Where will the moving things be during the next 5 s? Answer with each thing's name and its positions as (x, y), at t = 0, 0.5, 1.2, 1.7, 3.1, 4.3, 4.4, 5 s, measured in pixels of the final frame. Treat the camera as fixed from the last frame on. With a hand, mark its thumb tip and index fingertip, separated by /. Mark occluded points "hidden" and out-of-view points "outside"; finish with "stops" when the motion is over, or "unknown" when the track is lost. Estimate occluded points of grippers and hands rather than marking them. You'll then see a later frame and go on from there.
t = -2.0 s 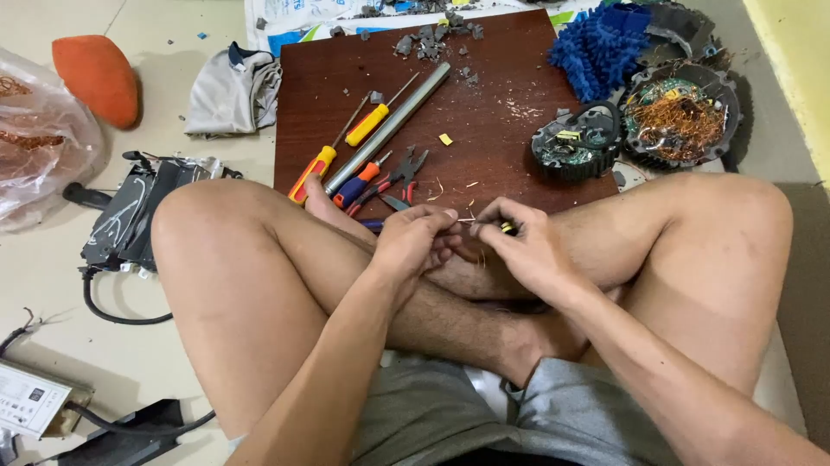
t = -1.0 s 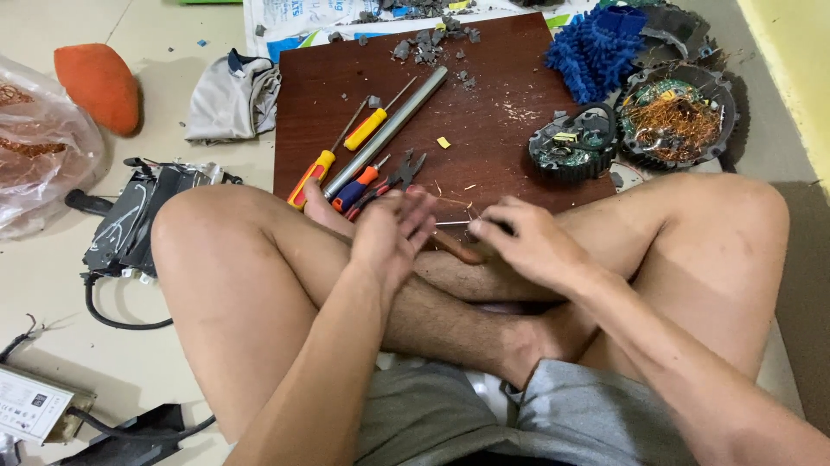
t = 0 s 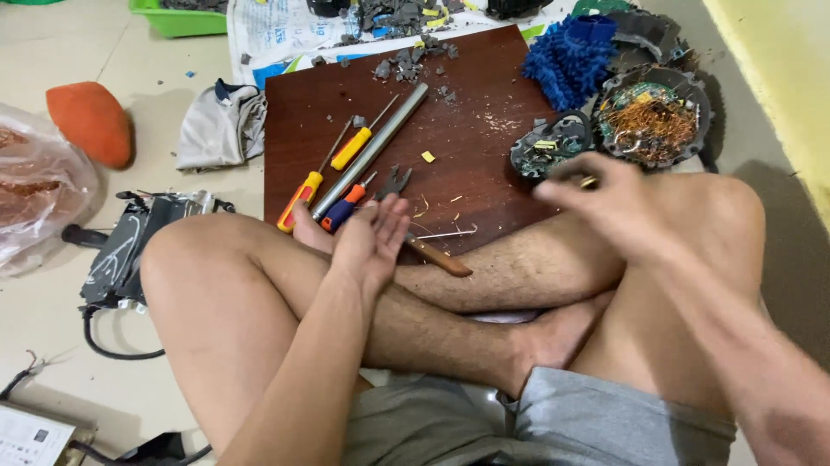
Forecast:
knife with wooden handle: (420, 246) (420, 246) (420, 246) (420, 246) (411, 242) (419, 266) (420, 266) (425, 251)
small yellow-taped transformer coil: (587, 181) hidden hidden (465, 227) (476, 217) (480, 214) (478, 215) (472, 220)
left hand: (366, 208)/(376, 201) (391, 196)/(398, 202) (423, 206)/(434, 207) (465, 239)/(459, 221) (441, 228)/(427, 230) (438, 208)/(453, 217) (431, 206)/(448, 219) (469, 234)/(466, 220)
right hand: (534, 200)/(552, 183) (498, 168)/(489, 187) (595, 121)/(579, 117) (466, 233)/(463, 215) (479, 230)/(479, 203) (494, 198)/(488, 206) (489, 201)/(485, 209) (477, 210)/(475, 210)

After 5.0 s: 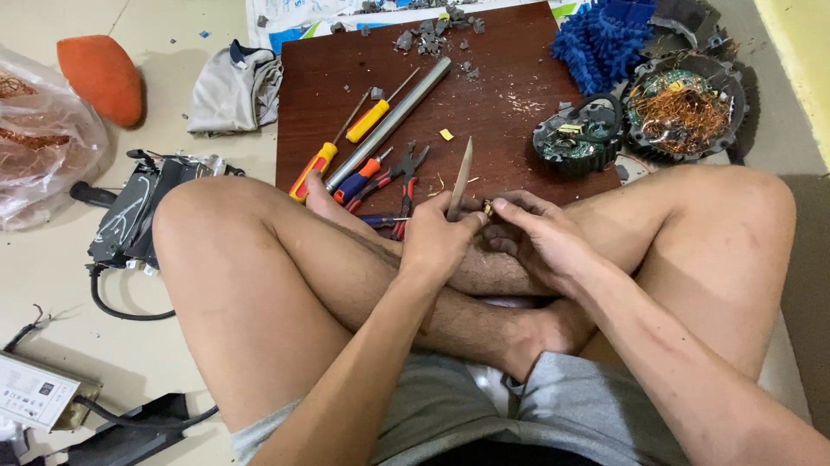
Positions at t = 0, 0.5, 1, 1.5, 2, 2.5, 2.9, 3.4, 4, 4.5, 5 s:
knife with wooden handle: (446, 236) (455, 233) (459, 233) (446, 268) (441, 290) (442, 300) stops
left hand: (484, 222)/(480, 208) (482, 223)/(482, 225) (485, 217)/(483, 226) (461, 218)/(477, 240) (465, 235)/(475, 238) (472, 228)/(485, 241) stops
right hand: (494, 197)/(492, 197) (492, 204)/(489, 207) (489, 204)/(491, 211) (503, 202)/(500, 185) (502, 212)/(507, 190) (500, 204)/(498, 191) (502, 207)/(496, 194) (501, 208)/(498, 195) (500, 210)/(500, 194) (495, 217)/(492, 201) (500, 211)/(500, 194)

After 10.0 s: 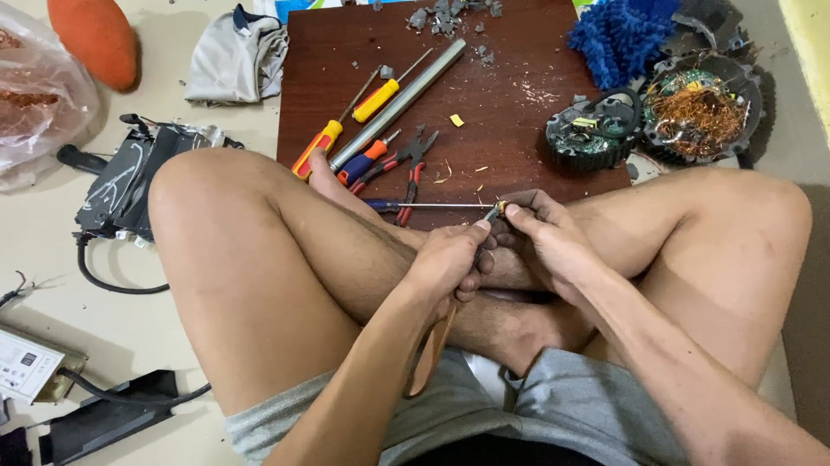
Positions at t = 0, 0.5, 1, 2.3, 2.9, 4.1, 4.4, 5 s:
knife with wooden handle: (454, 298) (450, 300) (450, 301) (443, 265) (445, 282) (447, 285) (451, 286) (454, 287)
left hand: (480, 222)/(489, 242) (480, 223)/(489, 242) (480, 225)/(489, 245) (475, 216)/(476, 211) (471, 205)/(476, 199) (472, 211)/(481, 200) (484, 222)/(486, 202) (494, 229)/(496, 204)

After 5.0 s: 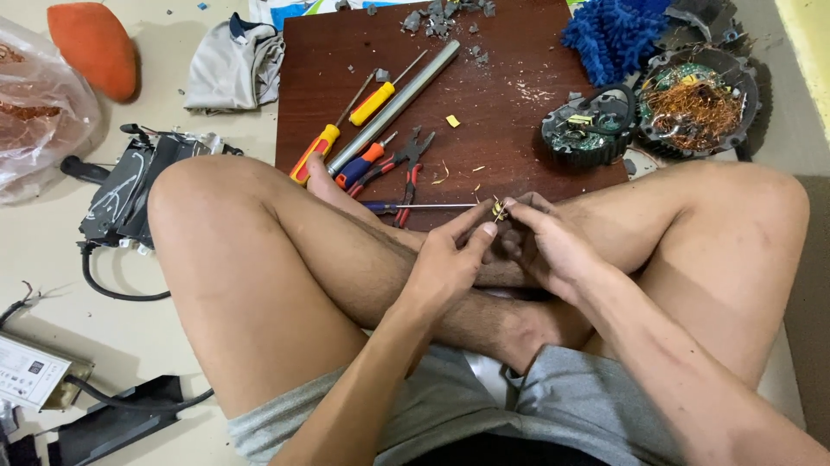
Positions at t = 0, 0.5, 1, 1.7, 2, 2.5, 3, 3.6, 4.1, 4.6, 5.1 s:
knife with wooden handle: (454, 287) (458, 292) (473, 291) (467, 286) (465, 284) (458, 283) (453, 269) (451, 269) (465, 272) (485, 273) (463, 292)
small yellow-taped transformer coil: (498, 211) (500, 214) (502, 210) (502, 210) (501, 212) (498, 212) (496, 209) (481, 228) (476, 211) (493, 206) (491, 220)
left hand: (492, 228)/(494, 203) (500, 235)/(499, 207) (501, 226)/(499, 205) (496, 218)/(499, 201) (494, 216)/(501, 203) (478, 209)/(485, 199) (503, 230)/(488, 211) (482, 237)/(478, 235) (481, 219)/(476, 209) (498, 210)/(491, 204) (483, 210)/(482, 225)
right hand: (505, 199)/(512, 205) (508, 207)/(516, 210) (504, 200)/(506, 209) (506, 198)/(505, 207) (504, 198)/(507, 206) (503, 204)/(511, 211) (504, 203)/(502, 202) (492, 219)/(486, 225) (495, 200)/(495, 211) (521, 206)/(522, 213) (500, 227)/(497, 205)

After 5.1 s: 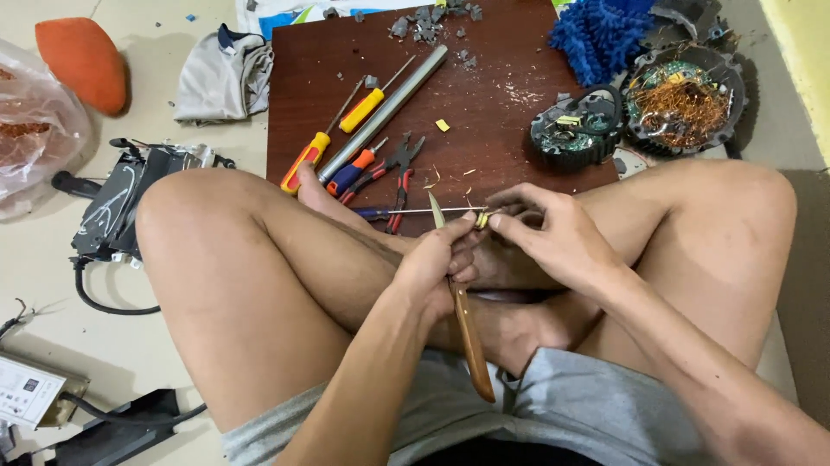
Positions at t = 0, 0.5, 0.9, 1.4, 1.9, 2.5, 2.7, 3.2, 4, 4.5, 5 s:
knife with wooden handle: (458, 293) (458, 296) (459, 292) (462, 289) (465, 289) (444, 280) (447, 276) (450, 288) (457, 282) (467, 273) (461, 273)
small yellow-taped transformer coil: (482, 220) (490, 228) (492, 226) (493, 230) (495, 231) (490, 241) (484, 232) (479, 223) (542, 198) (535, 201) (526, 194)
left hand: (475, 210)/(474, 225) (485, 220)/(482, 227) (491, 230)/(489, 217) (499, 238)/(491, 221) (508, 238)/(491, 227) (491, 233)/(484, 229) (483, 224)/(483, 221) (476, 217)/(472, 227) (503, 243)/(505, 250) (508, 232)/(515, 235) (506, 224)/(511, 227)
right hand: (492, 227)/(488, 204) (502, 236)/(497, 223) (511, 235)/(508, 225) (517, 244)/(507, 225) (513, 238)/(499, 217) (504, 245)/(502, 236) (497, 236)/(507, 234) (487, 242)/(490, 224) (545, 214)/(559, 196) (542, 206)/(545, 191) (532, 202)/(521, 189)

